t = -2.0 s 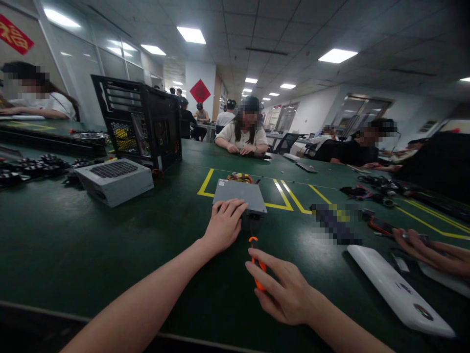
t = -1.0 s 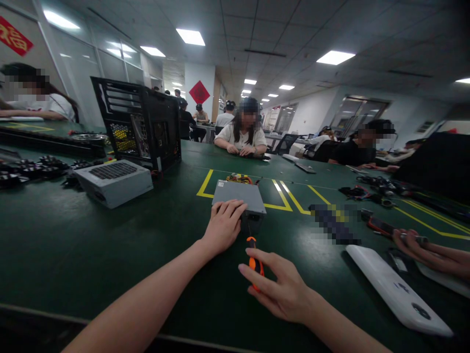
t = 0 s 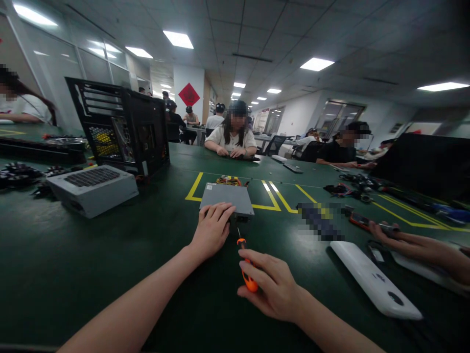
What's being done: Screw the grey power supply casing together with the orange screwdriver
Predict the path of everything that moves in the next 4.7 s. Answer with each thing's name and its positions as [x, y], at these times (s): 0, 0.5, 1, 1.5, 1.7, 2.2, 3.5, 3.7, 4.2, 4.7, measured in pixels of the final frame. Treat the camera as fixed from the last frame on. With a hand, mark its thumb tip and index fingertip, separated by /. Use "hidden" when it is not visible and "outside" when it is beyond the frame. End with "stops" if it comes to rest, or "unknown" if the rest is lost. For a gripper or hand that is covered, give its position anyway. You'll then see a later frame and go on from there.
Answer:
right hand: [243, 291]/[241, 267] [241, 296]/[244, 267] [239, 295]/[242, 269] [237, 293]/[238, 266] [235, 290]/[232, 267] [238, 289]/[238, 266] [237, 288]/[234, 266] [238, 291]/[235, 265] [240, 290]/[233, 262] [240, 284]/[233, 260]

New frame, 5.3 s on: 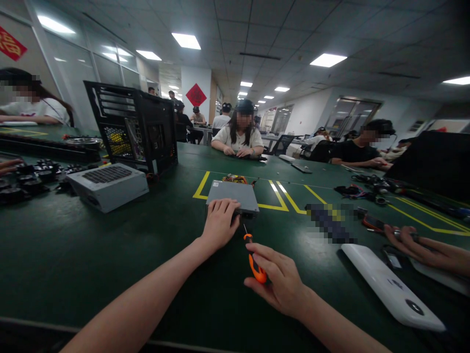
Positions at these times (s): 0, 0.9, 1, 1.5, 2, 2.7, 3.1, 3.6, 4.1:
orange and black screwdriver: [253, 257] [249, 260] [252, 260] [263, 255] [266, 249] [262, 250] [265, 250] [260, 254] [253, 258]
left hand: [237, 217]/[240, 207] [237, 217]/[240, 207] [237, 217]/[240, 207] [242, 224]/[242, 221] [242, 225]/[249, 209] [238, 218]/[240, 206] stops
right hand: [249, 283]/[250, 262] [247, 285]/[241, 264] [248, 285]/[245, 262] [259, 260]/[256, 252] [263, 255]/[260, 248] [259, 256]/[255, 252] [259, 257]/[257, 250] [258, 262]/[254, 252] [254, 274]/[246, 265]

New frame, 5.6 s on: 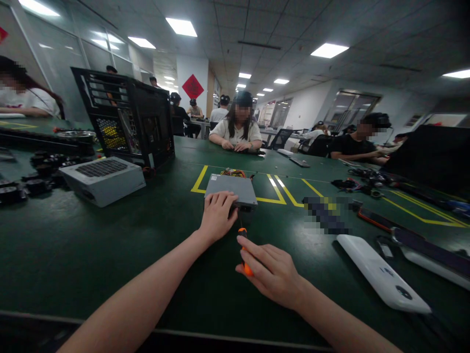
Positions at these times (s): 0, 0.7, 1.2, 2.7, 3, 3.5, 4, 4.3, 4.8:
right hand: [245, 268]/[241, 258] [246, 274]/[239, 250] [240, 281]/[239, 254] [242, 273]/[232, 251] [241, 281]/[240, 250] [241, 282]/[238, 253] [241, 281]/[233, 253] [239, 283]/[241, 257] [239, 283]/[242, 256]

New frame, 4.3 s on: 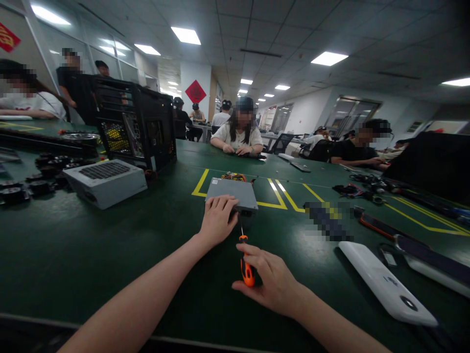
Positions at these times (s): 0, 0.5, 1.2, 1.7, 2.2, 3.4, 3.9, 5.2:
right hand: [239, 290]/[241, 263] [239, 290]/[242, 262] [239, 288]/[236, 261] [238, 289]/[240, 263] [241, 286]/[242, 264] [240, 286]/[236, 261] [239, 288]/[241, 265] [252, 261]/[247, 254]

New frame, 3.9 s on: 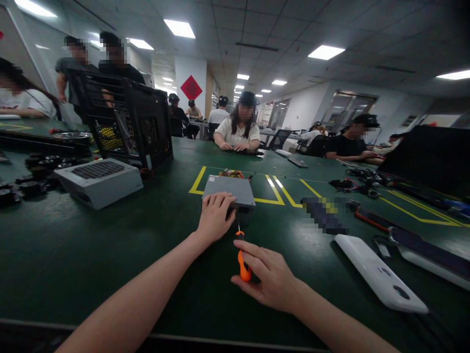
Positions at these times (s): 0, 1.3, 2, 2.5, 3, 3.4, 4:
orange and black screwdriver: [242, 256] [250, 250] [262, 238] [254, 244] [265, 238] [259, 243] [259, 244]
right hand: [236, 283]/[238, 260] [249, 257]/[244, 250] [259, 246]/[255, 240] [257, 250]/[250, 243] [258, 244]/[259, 235] [256, 248]/[253, 242] [253, 252]/[251, 244]

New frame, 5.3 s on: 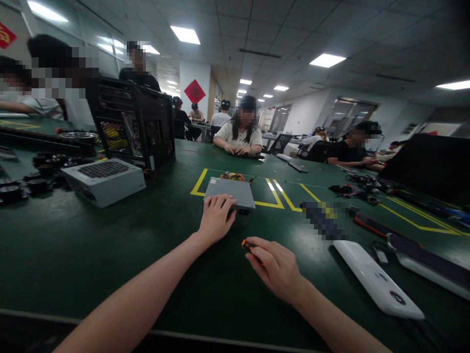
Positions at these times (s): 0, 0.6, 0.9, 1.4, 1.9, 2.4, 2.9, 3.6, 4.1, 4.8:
orange and black screwdriver: [254, 253] [282, 239] [289, 235] [283, 236] [279, 233] [289, 245] [282, 252] [252, 271] [253, 279] [258, 269]
left hand: [233, 212]/[237, 203] [228, 212]/[232, 209] [230, 228]/[232, 228] [235, 234]/[235, 234] [238, 229]/[245, 228] [239, 223]/[240, 219] [240, 223]/[240, 218] [239, 223]/[239, 219] [242, 221]/[245, 224] [243, 221]/[248, 227]
right hand: [251, 257]/[250, 253] [281, 241]/[283, 239] [290, 233]/[292, 230] [286, 232]/[286, 230] [276, 232]/[281, 225] [286, 249]/[295, 243] [278, 256]/[280, 257] [245, 290]/[243, 289] [243, 291]/[242, 283] [247, 282]/[247, 274]

